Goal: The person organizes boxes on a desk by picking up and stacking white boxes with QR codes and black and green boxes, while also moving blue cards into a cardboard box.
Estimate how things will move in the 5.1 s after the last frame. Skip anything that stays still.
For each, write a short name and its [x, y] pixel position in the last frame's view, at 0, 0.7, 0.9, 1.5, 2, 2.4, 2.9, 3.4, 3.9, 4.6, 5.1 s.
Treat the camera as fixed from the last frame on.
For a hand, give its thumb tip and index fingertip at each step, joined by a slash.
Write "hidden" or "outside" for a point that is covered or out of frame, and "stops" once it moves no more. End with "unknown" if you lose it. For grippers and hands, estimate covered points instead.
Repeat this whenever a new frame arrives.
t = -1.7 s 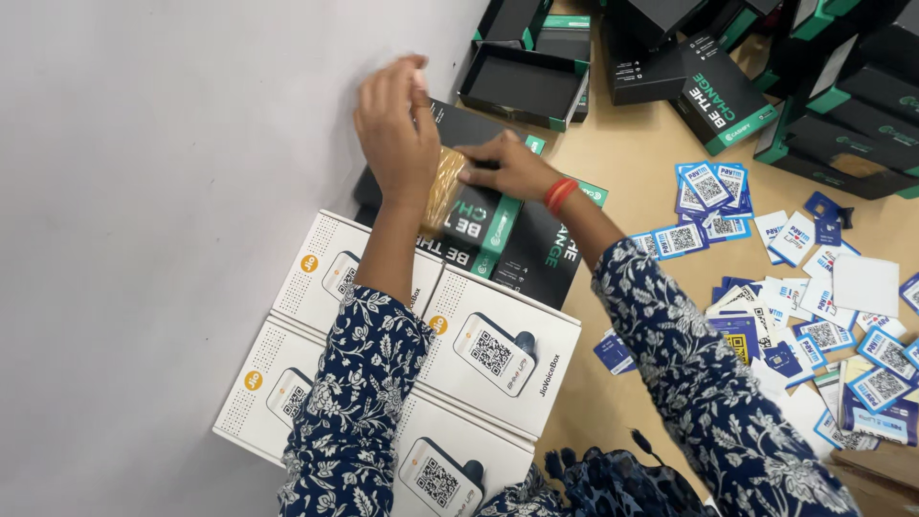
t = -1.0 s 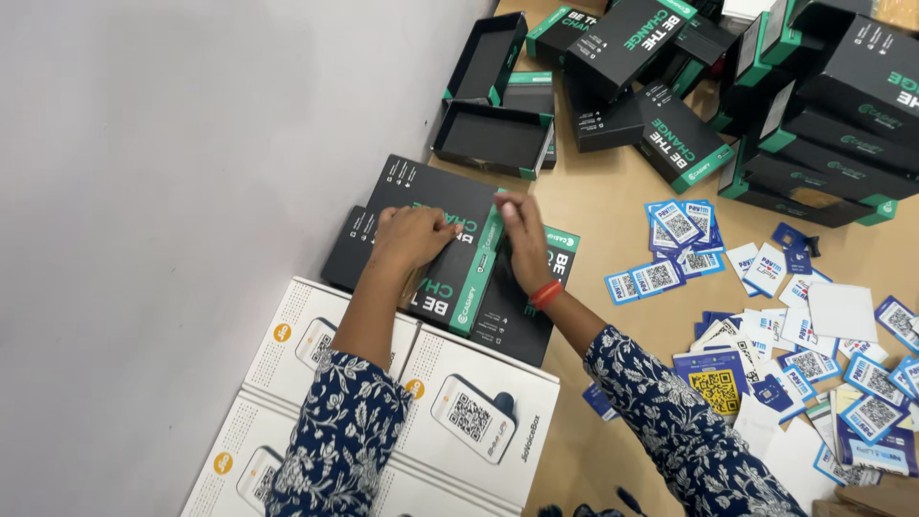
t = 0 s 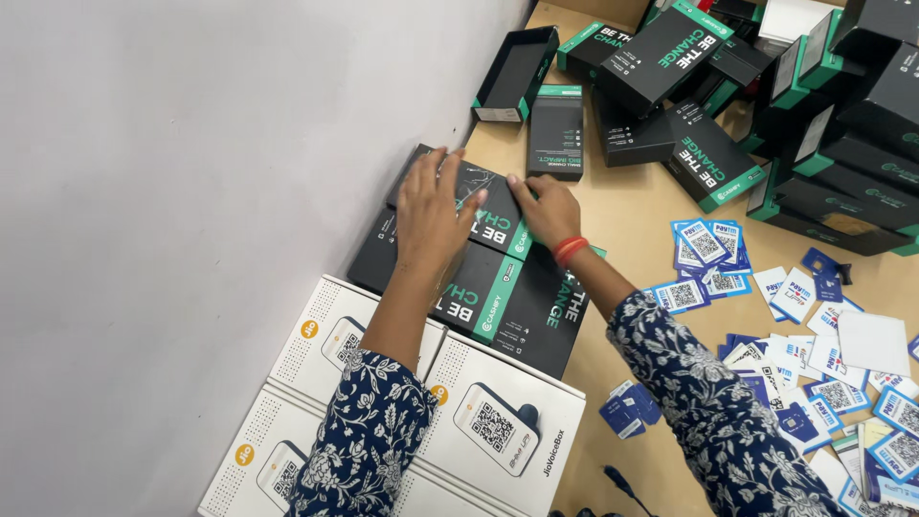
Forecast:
black and green Big Impact box: [556, 132] [556, 132] [561, 116] [550, 288] [546, 289] [546, 289] [546, 289] [546, 289] hidden hidden hidden
black and green Be The Change box: [711, 158] [711, 158] [711, 158] [711, 158] [711, 158] [714, 134] [687, 228] [564, 275] [543, 285] [562, 297] [562, 297]
black and green Be The Change box: [665, 56] [665, 56] [665, 56] [665, 56] [665, 56] [665, 56] [665, 56] [665, 56] [665, 56] [656, 55] [574, 100]
left hand: [481, 192]/[455, 152] [494, 222]/[468, 177] [490, 222]/[466, 177] [494, 224]/[467, 178] [493, 224]/[467, 180] [491, 227]/[459, 178] [493, 229]/[461, 183] [491, 234]/[461, 187] [490, 233]/[458, 187] [492, 235]/[458, 185] [453, 179]/[422, 160]
right hand: [514, 173]/[520, 196] [508, 160]/[545, 117] [534, 169]/[564, 131] [548, 318]/[583, 280] [603, 286]/[606, 264] [690, 172]/[741, 120] [662, 259]/[739, 235] [553, 334]/[613, 280] [579, 241]/[615, 214] [588, 95]/[678, 67] [588, 160]/[620, 105]

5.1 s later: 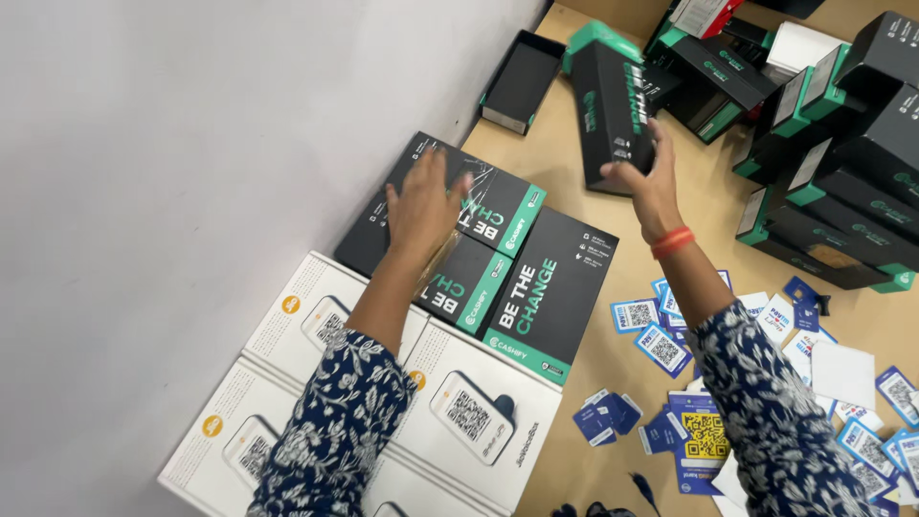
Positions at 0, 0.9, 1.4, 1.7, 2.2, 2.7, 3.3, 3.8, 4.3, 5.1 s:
black and green box lid with clear tape: [467, 194] [481, 209] [476, 199] [477, 199] [480, 199] [479, 198] [486, 192] [476, 202] stops
black and green Be The Change box: [612, 108] [448, 279] [441, 269] [451, 268] stops
left hand: [472, 166]/[441, 141] [506, 208]/[489, 181] [506, 211]/[482, 190] [506, 211]/[482, 191] [509, 213]/[485, 189] [508, 211]/[484, 187] [541, 207]/[527, 168] [529, 219]/[515, 177] [532, 218]/[521, 180] [528, 201]/[503, 170]
right hand: [607, 171]/[645, 121] [508, 195]/[518, 206] [507, 199]/[517, 197] [514, 177]/[520, 195] [520, 178]/[517, 192] [555, 114]/[546, 121] [551, 172]/[546, 188] [551, 232]/[534, 210] [551, 233]/[543, 226] [598, 190]/[586, 192]

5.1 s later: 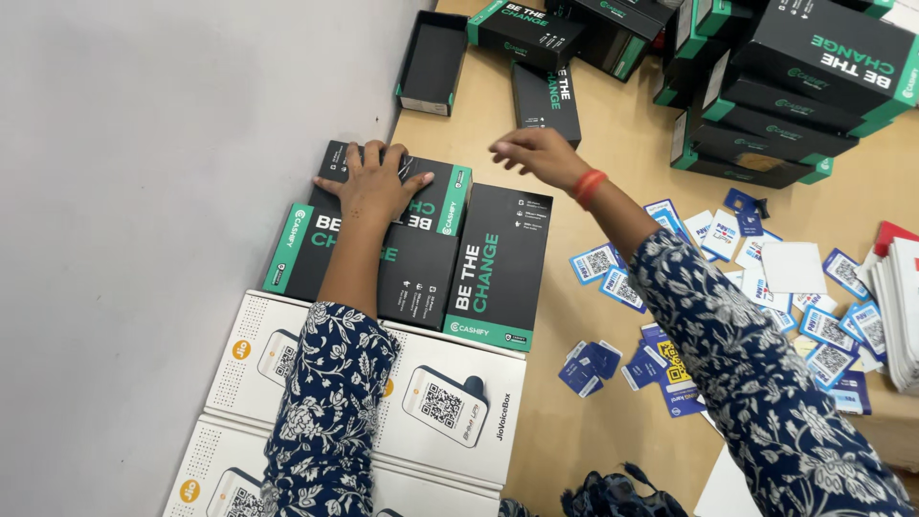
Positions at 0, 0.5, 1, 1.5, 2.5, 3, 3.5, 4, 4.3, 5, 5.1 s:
black and green box lid with clear tape: [392, 190] [406, 207] [402, 199] [409, 194] [380, 195] [380, 195] hidden hidden hidden hidden hidden
black and green Be The Change box: [833, 55] [833, 55] [833, 55] [833, 55] [833, 46] [699, 113] [373, 176] [369, 174] [383, 175] stops
black and green Be The Change box: [790, 106] [790, 106] [790, 106] [790, 106] [790, 106] [790, 106] [790, 106] [790, 106] [790, 106] [784, 69] [787, 71]
left hand: [434, 178]/[404, 154] [435, 176]/[393, 151] [427, 179]/[396, 159] [440, 207]/[414, 160] [431, 210]/[407, 153] [413, 180]/[380, 153] [410, 273]/[328, 197] [410, 206]/[364, 148] [413, 198]/[365, 156] [421, 263]/[371, 221] [426, 264]/[375, 223]
right hand: [500, 146]/[493, 151] [407, 180]/[400, 184] [418, 177]/[405, 183] [435, 136]/[427, 133] [835, 130]/[908, 15] [689, 188]/[735, 102] [422, 210]/[419, 153] [440, 191]/[454, 146] [639, 232]/[674, 183] [792, 130]/[838, 30] [798, 132]/[836, 36]

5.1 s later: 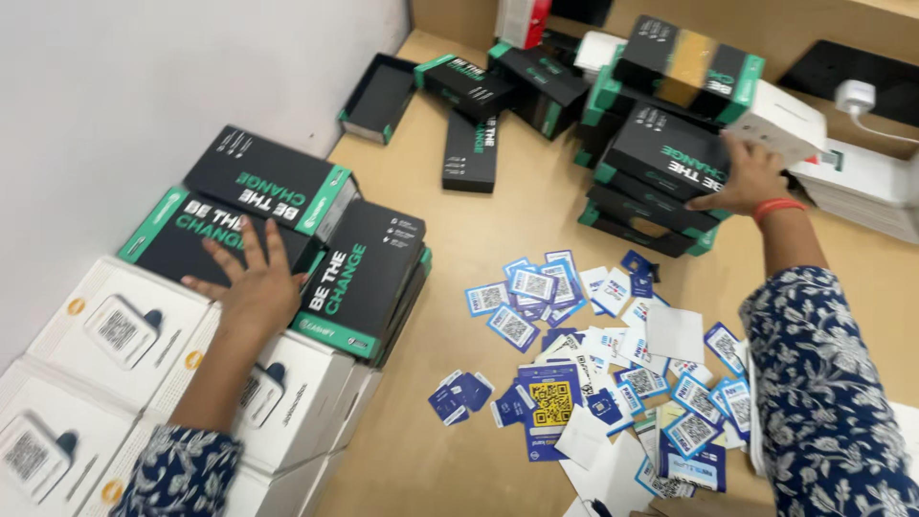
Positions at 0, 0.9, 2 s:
black and green Be The Change box: [672, 155] [323, 270] [353, 270]
left hand: [307, 271]/[267, 224] [338, 279]/[314, 220] [356, 301]/[339, 234]
right hand: [688, 212]/[723, 133] [377, 250]/[419, 224] [418, 288]/[434, 273]

